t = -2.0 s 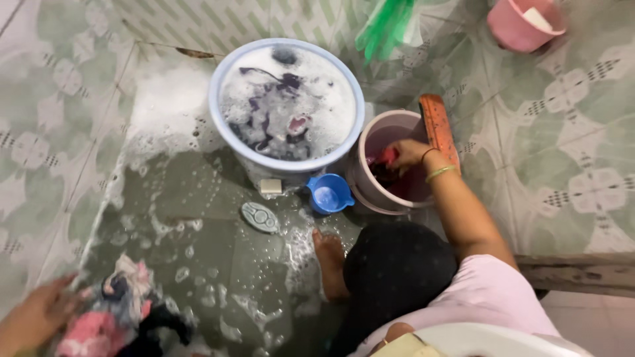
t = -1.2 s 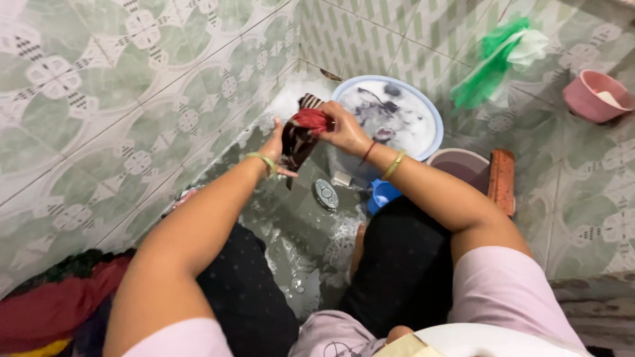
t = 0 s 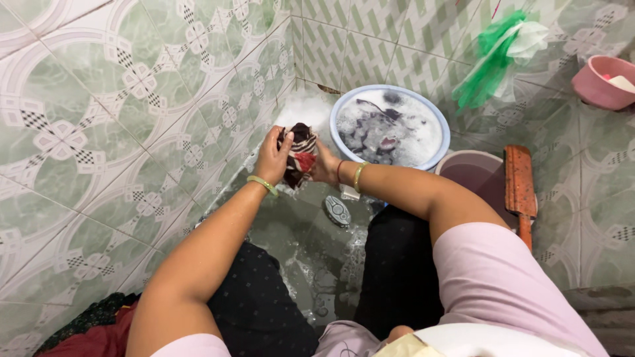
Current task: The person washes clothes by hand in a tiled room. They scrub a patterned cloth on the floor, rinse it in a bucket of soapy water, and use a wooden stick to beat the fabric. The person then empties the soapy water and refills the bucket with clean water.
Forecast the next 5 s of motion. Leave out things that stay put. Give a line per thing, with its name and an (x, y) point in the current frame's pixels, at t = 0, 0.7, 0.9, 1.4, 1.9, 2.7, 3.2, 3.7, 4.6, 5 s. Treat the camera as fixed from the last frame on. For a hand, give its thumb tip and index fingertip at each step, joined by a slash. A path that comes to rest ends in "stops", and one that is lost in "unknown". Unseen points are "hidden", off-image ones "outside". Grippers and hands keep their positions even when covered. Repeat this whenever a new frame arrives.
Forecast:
brown, red and yellow patterned cloth: (299, 156) (299, 152) (301, 156) (300, 170) (277, 177) (283, 181) (273, 185) (305, 192) (299, 208) (299, 192)
left hand: (292, 135)/(286, 131) (297, 143)/(310, 148) (303, 145)/(313, 152) (285, 149)/(285, 154) (272, 165)/(265, 161) (240, 151)/(238, 150) (252, 151)/(251, 146) (237, 175)/(234, 168) (273, 178)/(271, 165) (246, 154)/(241, 148)
right hand: (315, 133)/(293, 154) (291, 151)/(297, 144) (292, 155)/(300, 145) (298, 154)/(301, 152) (301, 140)/(301, 139) (300, 146)/(306, 145) (319, 173)/(321, 163) (320, 158)/(321, 154) (289, 182)/(287, 171) (302, 181)/(303, 173)

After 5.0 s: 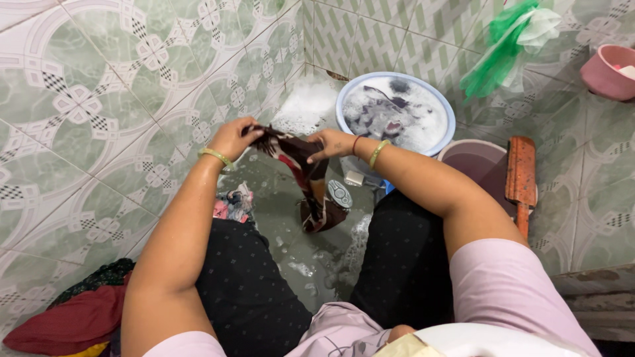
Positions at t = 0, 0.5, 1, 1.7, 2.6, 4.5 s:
brown, red and yellow patterned cloth: (308, 174) (287, 169) (309, 158) (302, 183) (306, 163) (291, 57)
left hand: (259, 133)/(255, 128) (241, 113)/(232, 115) (246, 128)/(235, 123) (292, 150)/(287, 134) (272, 149)/(274, 141) (217, 58)/(211, 41)
right hand: (311, 164)/(312, 157) (314, 155)/(318, 148) (319, 131)/(315, 125) (296, 145)/(290, 140) (303, 121)/(301, 119) unknown

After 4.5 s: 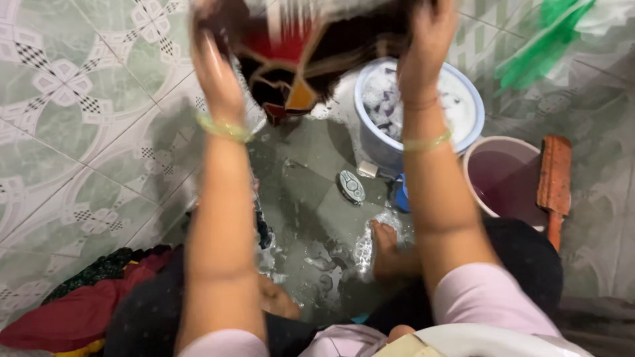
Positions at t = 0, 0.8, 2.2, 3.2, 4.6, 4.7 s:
brown, red and yellow patterned cloth: (303, 50) (296, 162) (294, 163) (291, 163) stops
white soap bar: (367, 170) (367, 170) (367, 170) (286, 195) (300, 235) (302, 205)
oval grey scrub brush: (350, 185) (372, 194) (390, 203) stops
left hand: (211, 49)/(204, 27) (295, 224)/(281, 213) (306, 239)/(289, 225) (303, 243)/(289, 230) stops

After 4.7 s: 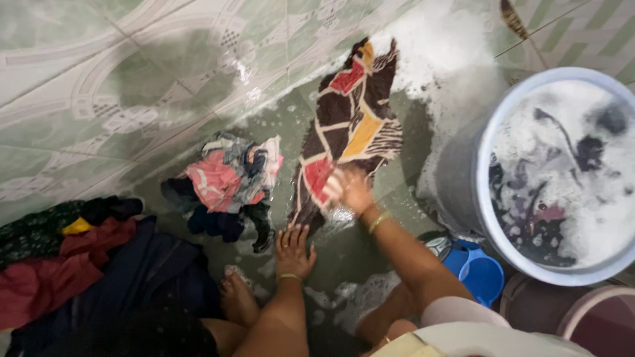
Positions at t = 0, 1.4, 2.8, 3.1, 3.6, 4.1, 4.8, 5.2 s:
brown, red and yellow patterned cloth: (347, 132) (344, 130) (338, 162) (336, 149) (340, 147) (345, 141) (335, 193) (326, 237)
white soap bar: (334, 185) (360, 126) (325, 144) (298, 208) (301, 204) (296, 203) (353, 182) (354, 208)
left hand: (312, 247)/(305, 226) (309, 241)/(302, 224) (309, 251)/(310, 242) (312, 254)/(312, 244) (309, 254)/(312, 242) (311, 252)/(314, 240) (315, 211)/(299, 186) (314, 219)/(309, 205)
right hand: (345, 177)/(347, 162) (352, 132)/(357, 121) (320, 150)/(321, 130) (306, 209)/(296, 187) (301, 196)/(296, 169) (304, 189)/(300, 150) (348, 194)/(367, 174) (339, 207)/(344, 203)

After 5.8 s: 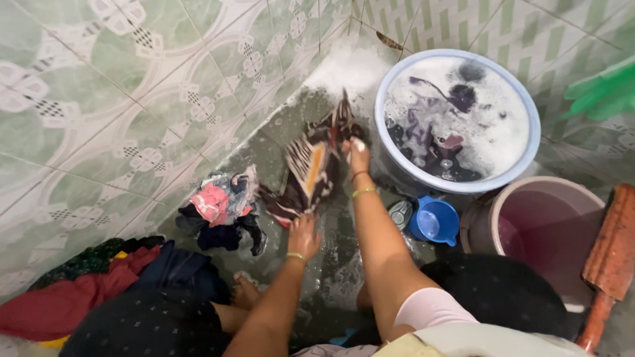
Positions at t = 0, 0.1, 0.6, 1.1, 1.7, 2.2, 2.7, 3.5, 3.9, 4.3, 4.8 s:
brown, red and yellow patterned cloth: (312, 167) (318, 167) (329, 162) (330, 167) (332, 175) (334, 177) (344, 166) (347, 164) (348, 151) (343, 138) (329, 161)
white soap bar: (357, 145) (348, 167) (309, 205) (315, 210) (336, 149) (338, 151) (335, 184) (402, 190) stops
oval grey scrub brush: (399, 214) (399, 214) (399, 214) (399, 214) (399, 214) (399, 214) (399, 214) (393, 212) (367, 200) stops
left hand: (316, 230)/(311, 214) (314, 234)/(307, 219) (310, 238)/(307, 235) (314, 245)/(308, 243) (316, 243)/(309, 244) (316, 244)/(310, 243) (319, 238)/(312, 234) (335, 246)/(331, 237) (341, 206)/(327, 181) (336, 155)/(324, 135) (321, 251)/(322, 221)
right hand: (348, 138)/(348, 134) (347, 152)/(342, 156) (310, 214)/(300, 205) (320, 190)/(314, 184) (331, 155)/(338, 138) (326, 163)/(336, 146) (330, 187)/(330, 176) (382, 213)/(396, 197) (355, 203)/(367, 189) (356, 203)/(365, 188) (352, 205)/(362, 189)

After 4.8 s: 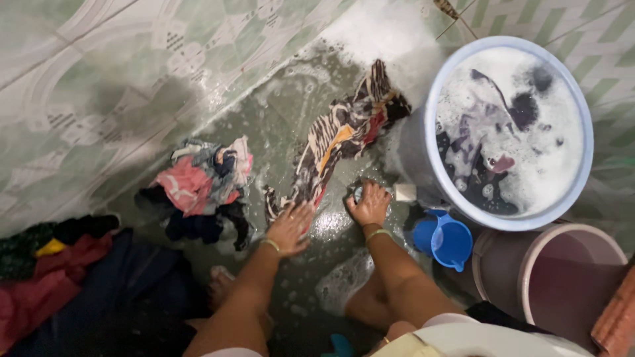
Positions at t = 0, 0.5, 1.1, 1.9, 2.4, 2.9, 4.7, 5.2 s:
brown, red and yellow patterned cloth: (335, 141) (338, 144) (322, 161) (325, 158) (335, 146) (361, 125) (322, 168) (304, 237)
oval grey scrub brush: (365, 197) (320, 203) (340, 130) (329, 130) (370, 173) (370, 176) (349, 81) (318, 215)
left hand: (307, 244)/(313, 209) (305, 270)/(316, 234) (313, 268)/(320, 230) (309, 269)/(318, 229) (320, 222)/(311, 194) (341, 160)/(348, 149) (295, 241)/(297, 227) (296, 240)/(279, 217)
right hand: (350, 197)/(365, 180) (306, 199)/(301, 184) (310, 151)/(302, 140) (311, 130)/(316, 123) (362, 163)/(375, 157) (363, 163)/(378, 152) (331, 77)/(334, 61) (303, 237)/(301, 203)

